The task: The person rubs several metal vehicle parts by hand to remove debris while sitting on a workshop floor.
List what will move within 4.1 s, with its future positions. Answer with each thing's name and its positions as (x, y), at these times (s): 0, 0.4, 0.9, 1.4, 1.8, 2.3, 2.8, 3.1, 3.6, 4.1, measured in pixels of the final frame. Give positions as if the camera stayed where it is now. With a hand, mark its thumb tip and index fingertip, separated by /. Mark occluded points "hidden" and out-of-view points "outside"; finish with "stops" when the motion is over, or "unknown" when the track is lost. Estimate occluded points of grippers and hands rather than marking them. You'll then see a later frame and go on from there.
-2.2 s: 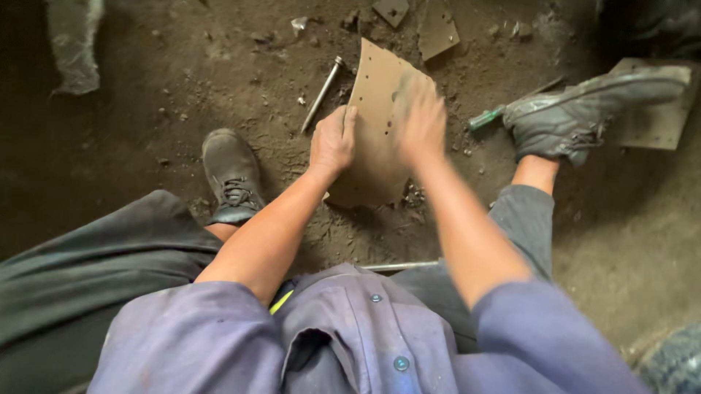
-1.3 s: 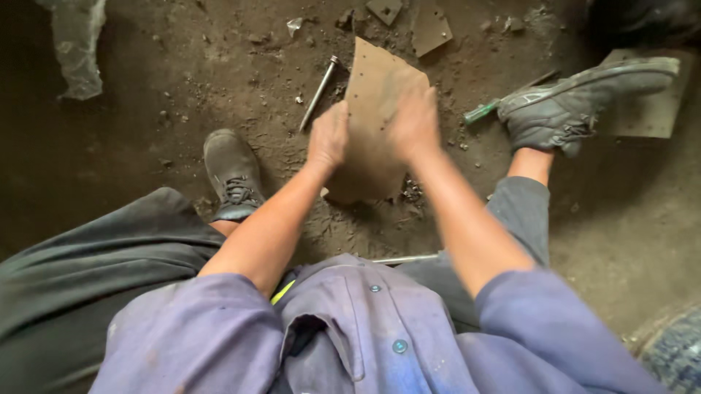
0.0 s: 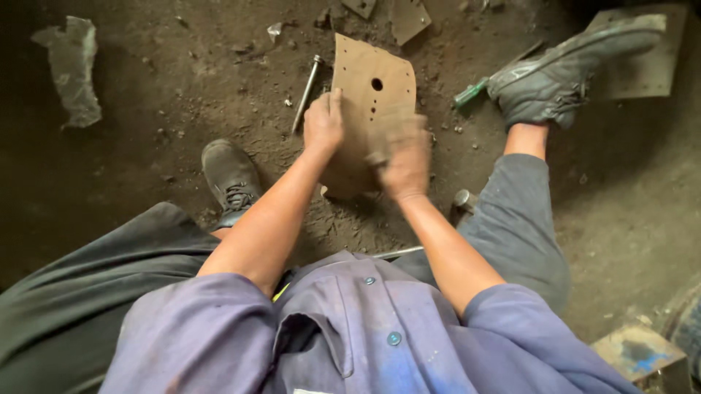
rusty brown curved brake shoe: (370, 118) (359, 124) (392, 99) (389, 124) (372, 156) (380, 166) (375, 169) (360, 173) stops
folded piece of sandpaper: (392, 140) (411, 136) (453, 131) (418, 162) (391, 164) (439, 128) (428, 117) (395, 154) stops
left hand: (336, 96)/(338, 104) (325, 95)/(317, 93) (356, 82)/(342, 83) (355, 95)/(342, 86) (414, 110)/(404, 110) (423, 117)/(415, 96) (417, 112)/(418, 79) (403, 109)/(403, 89) (401, 107)/(403, 67) (392, 102)/(392, 64)
right hand: (375, 160)/(384, 131) (408, 128)/(396, 123) (425, 135)/(429, 118) (394, 167)/(419, 160) (386, 170)/(384, 155) (435, 127)/(422, 128) (417, 133)/(407, 115) (390, 163)/(382, 148) (390, 157)/(391, 135) (396, 151)/(385, 136)

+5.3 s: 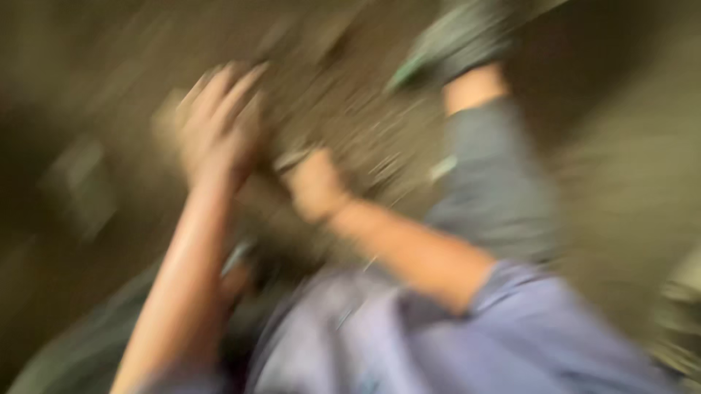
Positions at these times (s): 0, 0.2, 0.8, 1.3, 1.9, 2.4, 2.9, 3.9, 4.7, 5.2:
rusty brown curved brake shoe: (225, 148) (243, 156) (246, 150) (254, 147) (252, 147) (261, 156) (262, 158) (262, 165) (260, 153) (275, 153)
folded piece of sandpaper: (294, 162) (295, 188) (315, 184) (314, 147) (312, 152) (337, 151) (335, 138) (336, 165) (324, 174) (323, 161)
left hand: (255, 107)/(251, 81) (256, 97)/(257, 77) (255, 96)/(257, 76) (254, 88)/(244, 74) (251, 91)/(242, 69) (277, 91)/(263, 63) (271, 91)/(254, 64) (279, 99)/(264, 69) (277, 97)/(261, 68) (265, 109)/(242, 82)
right hand: (293, 185)/(284, 179) (309, 197)/(296, 185) (318, 192)/(307, 173) (317, 160)/(314, 147) (313, 170)/(309, 147) (339, 168)/(335, 153) (326, 151)/(318, 148) (344, 179)/(332, 160) (324, 170)/(315, 162) (328, 162)/(327, 161)

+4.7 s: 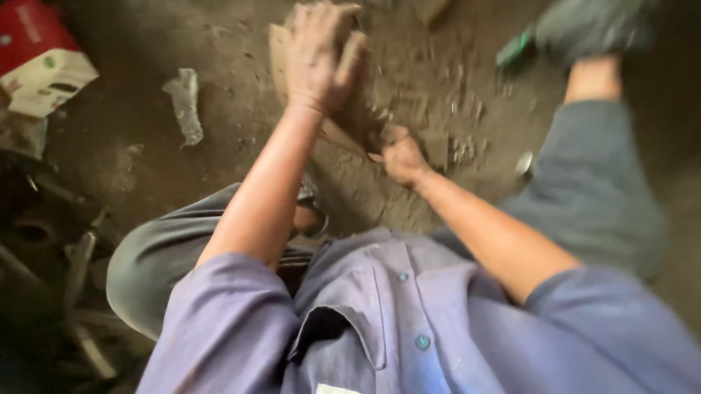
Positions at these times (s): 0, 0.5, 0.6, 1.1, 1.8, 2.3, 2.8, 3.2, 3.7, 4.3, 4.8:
rusty brown curved brake shoe: (329, 96) (357, 96) (356, 92) (363, 90) (366, 77) (367, 83) (380, 84) (370, 90) (369, 84) (379, 91) (378, 76)
folded piece of sandpaper: (386, 136) (388, 123) (383, 127) (378, 85) (368, 113) (367, 113) (361, 108) (371, 113) (362, 117) (379, 121) (434, 99)
left hand: (359, 37)/(349, 2) (344, 48)/(326, 15) (342, 48)/(326, 18) (354, 59)/(340, 27) (367, 73)/(357, 31) (368, 77)/(356, 29) (386, 89)/(379, 32) (370, 76)/(357, 28) (365, 73)/(354, 31) (391, 84)/(386, 29) (433, 38)/outside
right hand: (387, 131)/(379, 121) (393, 125)/(391, 123) (384, 133)/(381, 128) (379, 96)/(368, 75) (365, 129)/(351, 111) (360, 126)/(343, 108) (359, 108)/(348, 103) (376, 118)/(360, 111) (380, 130)/(358, 119) (369, 121)/(359, 127) (442, 105)/(436, 111)

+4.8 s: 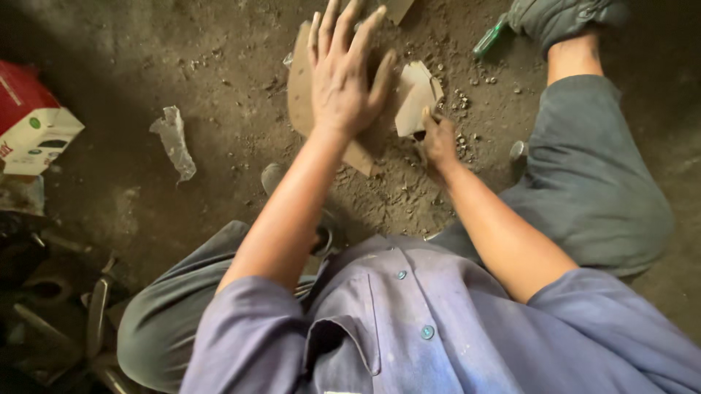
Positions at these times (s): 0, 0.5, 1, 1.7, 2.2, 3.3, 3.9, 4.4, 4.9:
rusty brown curved brake shoe: (334, 101) (372, 41) (413, 6) (395, 91) (381, 80) (189, 33) stops
folded piece of sandpaper: (416, 98) (440, 86) (452, 61) (493, 34) (470, 40) (397, 72) (254, 49) (295, 73) (297, 84)
left hand: (390, 47)/(373, 4) outside (410, 50)/(402, 39) (398, 131)/(390, 109) (397, 101)/(378, 83) (335, 77)/(332, 57) (250, 55)/(246, 57) (281, 72)/(278, 73) (284, 78)/(280, 78)
right hand: (424, 104)/(421, 109) (450, 102)/(452, 101) (462, 82)/(455, 92) (502, 50)/(497, 52) (482, 58)/(486, 61) (420, 73)/(403, 76) outside outside outside

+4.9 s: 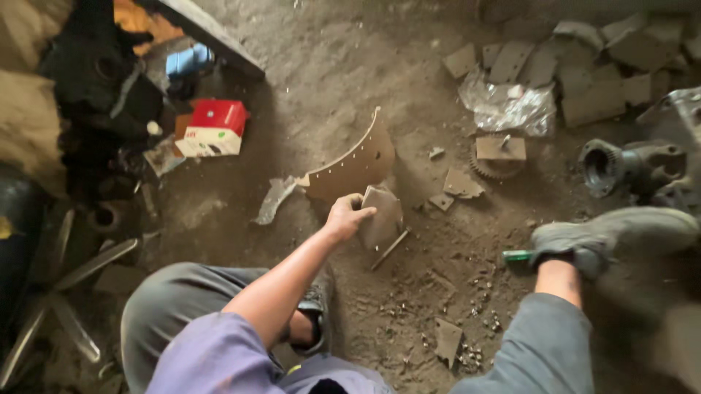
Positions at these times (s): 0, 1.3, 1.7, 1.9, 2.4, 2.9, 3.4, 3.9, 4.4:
grey curved brake shoe: (674, 345) outside outside outside (622, 270) (435, 266) (432, 268) (435, 277) (424, 265)
folded piece of sandpaper: (380, 217) (354, 198) (352, 182) (378, 181) (457, 177) (426, 251) (429, 261) (438, 272) (449, 307)
left hand: (375, 208)/(372, 206) (347, 196)/(342, 192) (343, 166)/(340, 161) unknown
right hand: (567, 191)/(559, 182) outside/(669, 389) outside outside (676, 319)/(673, 294) (466, 285)/(455, 277) (448, 287)/(463, 277) (450, 296)/(476, 276) (453, 313)/(453, 293)

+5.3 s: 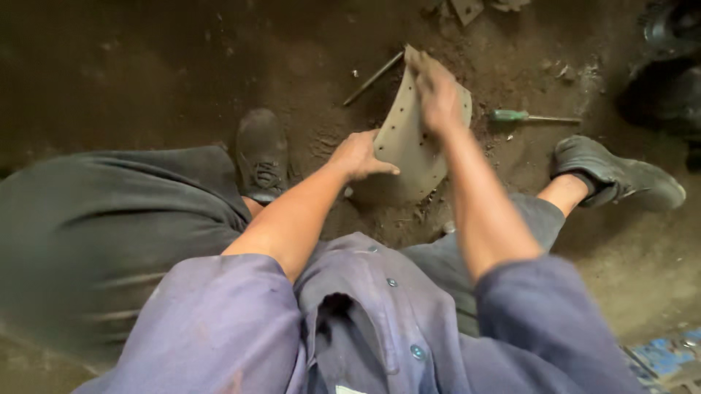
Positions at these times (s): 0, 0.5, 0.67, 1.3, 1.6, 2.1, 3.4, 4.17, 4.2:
grey curved brake shoe: (418, 137) (416, 148) (420, 132) (396, 104) (388, 102) (402, 158) stops
folded piece of sandpaper: (418, 66) (404, 57) (412, 116) (410, 129) (401, 120) (401, 128) (385, 120) stops
left hand: (394, 173)/(386, 134) (396, 179)/(389, 142) (393, 171)/(386, 140) (365, 141)/(362, 116) (347, 114)/(327, 78) (337, 105)/(318, 74) (357, 143)/(357, 104) (342, 143)/(341, 102) (345, 140)/(343, 100)
right hand: (419, 79)/(418, 62) (399, 61)/(404, 44) (390, 133)/(404, 99) (375, 155)/(400, 117) (367, 136)/(391, 96) (378, 139)/(392, 114) (380, 132)/(390, 109) (386, 129)/(397, 106) (386, 129)/(397, 106)

